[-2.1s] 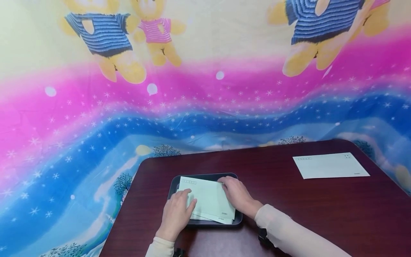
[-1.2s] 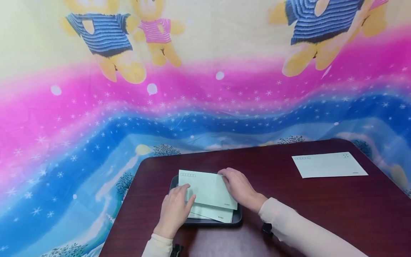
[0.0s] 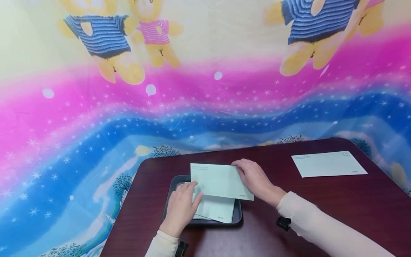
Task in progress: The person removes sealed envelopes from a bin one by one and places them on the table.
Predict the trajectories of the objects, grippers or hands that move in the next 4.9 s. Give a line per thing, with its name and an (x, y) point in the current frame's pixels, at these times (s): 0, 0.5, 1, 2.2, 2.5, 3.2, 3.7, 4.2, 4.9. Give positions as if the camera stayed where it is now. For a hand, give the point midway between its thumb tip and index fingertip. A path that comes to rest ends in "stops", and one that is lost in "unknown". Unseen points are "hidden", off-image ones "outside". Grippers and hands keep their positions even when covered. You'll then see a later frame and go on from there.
pale green envelope: (220, 181) (225, 179) (232, 179) (247, 171) (252, 169) (263, 166) (269, 166) (270, 172) (268, 175)
left hand: (202, 189) (207, 188) (211, 189) (221, 188) (223, 188) (228, 188) (232, 189) (235, 189) (238, 190)
right hand: (236, 168) (241, 166) (249, 165) (266, 159) (270, 156) (282, 153) (287, 153) (285, 159) (283, 165)

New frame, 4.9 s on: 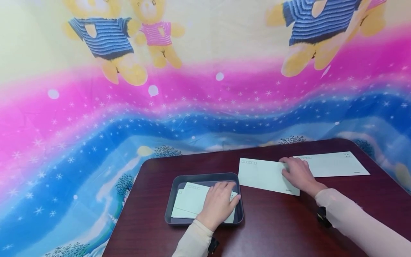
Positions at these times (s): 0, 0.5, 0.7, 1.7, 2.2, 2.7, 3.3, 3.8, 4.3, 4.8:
left hand: (240, 190) (240, 190) (240, 190) (246, 193) stops
right hand: (285, 165) (283, 166) (282, 167) (278, 175) (271, 183) (271, 183) (271, 178) (274, 175) (274, 174) (271, 173)

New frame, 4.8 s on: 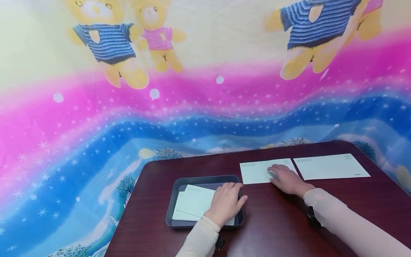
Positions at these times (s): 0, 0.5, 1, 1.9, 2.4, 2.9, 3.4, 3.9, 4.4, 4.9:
left hand: (247, 192) (242, 192) (236, 191) (223, 192) (218, 193) (212, 195) (207, 196) (202, 196) stops
right hand: (271, 175) (262, 175) (253, 178) (242, 188) (235, 194) (230, 198) (228, 202) (226, 202) (225, 204) (225, 197)

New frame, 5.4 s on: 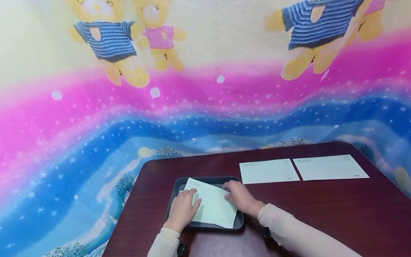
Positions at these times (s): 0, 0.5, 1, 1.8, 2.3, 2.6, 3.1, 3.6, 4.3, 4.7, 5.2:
pale green envelope: (211, 201) (211, 200) (211, 197) (214, 190) (218, 188) (222, 186) (229, 185) (236, 184) (247, 180) (254, 180) (263, 180)
left hand: (200, 196) (200, 195) (200, 193) (202, 190) (204, 189) (206, 188) (211, 188) (215, 189) (218, 188) (221, 189) (226, 191)
right hand: (225, 194) (226, 189) (225, 184) (230, 179) (235, 176) (239, 175) (247, 173) (255, 172) (266, 169) (275, 169) (283, 169)

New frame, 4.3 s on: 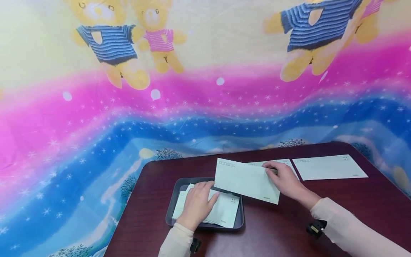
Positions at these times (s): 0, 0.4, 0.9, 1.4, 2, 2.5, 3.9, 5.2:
pale green envelope: (247, 181) (254, 180) (263, 181) (271, 181) (280, 184) (288, 188) (304, 189) (318, 187)
left hand: (218, 189) (222, 189) (226, 191) (230, 193) (234, 193) (237, 195) (252, 200) (257, 202)
right hand: (266, 169) (274, 169) (283, 169) (291, 171) (301, 174) (308, 176) (321, 175) (335, 172)

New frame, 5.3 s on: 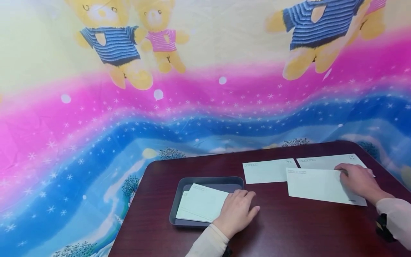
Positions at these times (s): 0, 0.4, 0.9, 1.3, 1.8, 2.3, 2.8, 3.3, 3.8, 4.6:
pale green envelope: (324, 186) (328, 185) (331, 186) (331, 185) (333, 184) (333, 184) (339, 181) (348, 179) stops
left hand: (260, 201) (264, 203) (263, 203) (264, 204) (264, 203) (264, 203) (264, 203) (266, 204) (271, 206) (277, 209)
right hand: (341, 171) (344, 170) (345, 173) (338, 180) (335, 181) (338, 181) (343, 181) (349, 182) stops

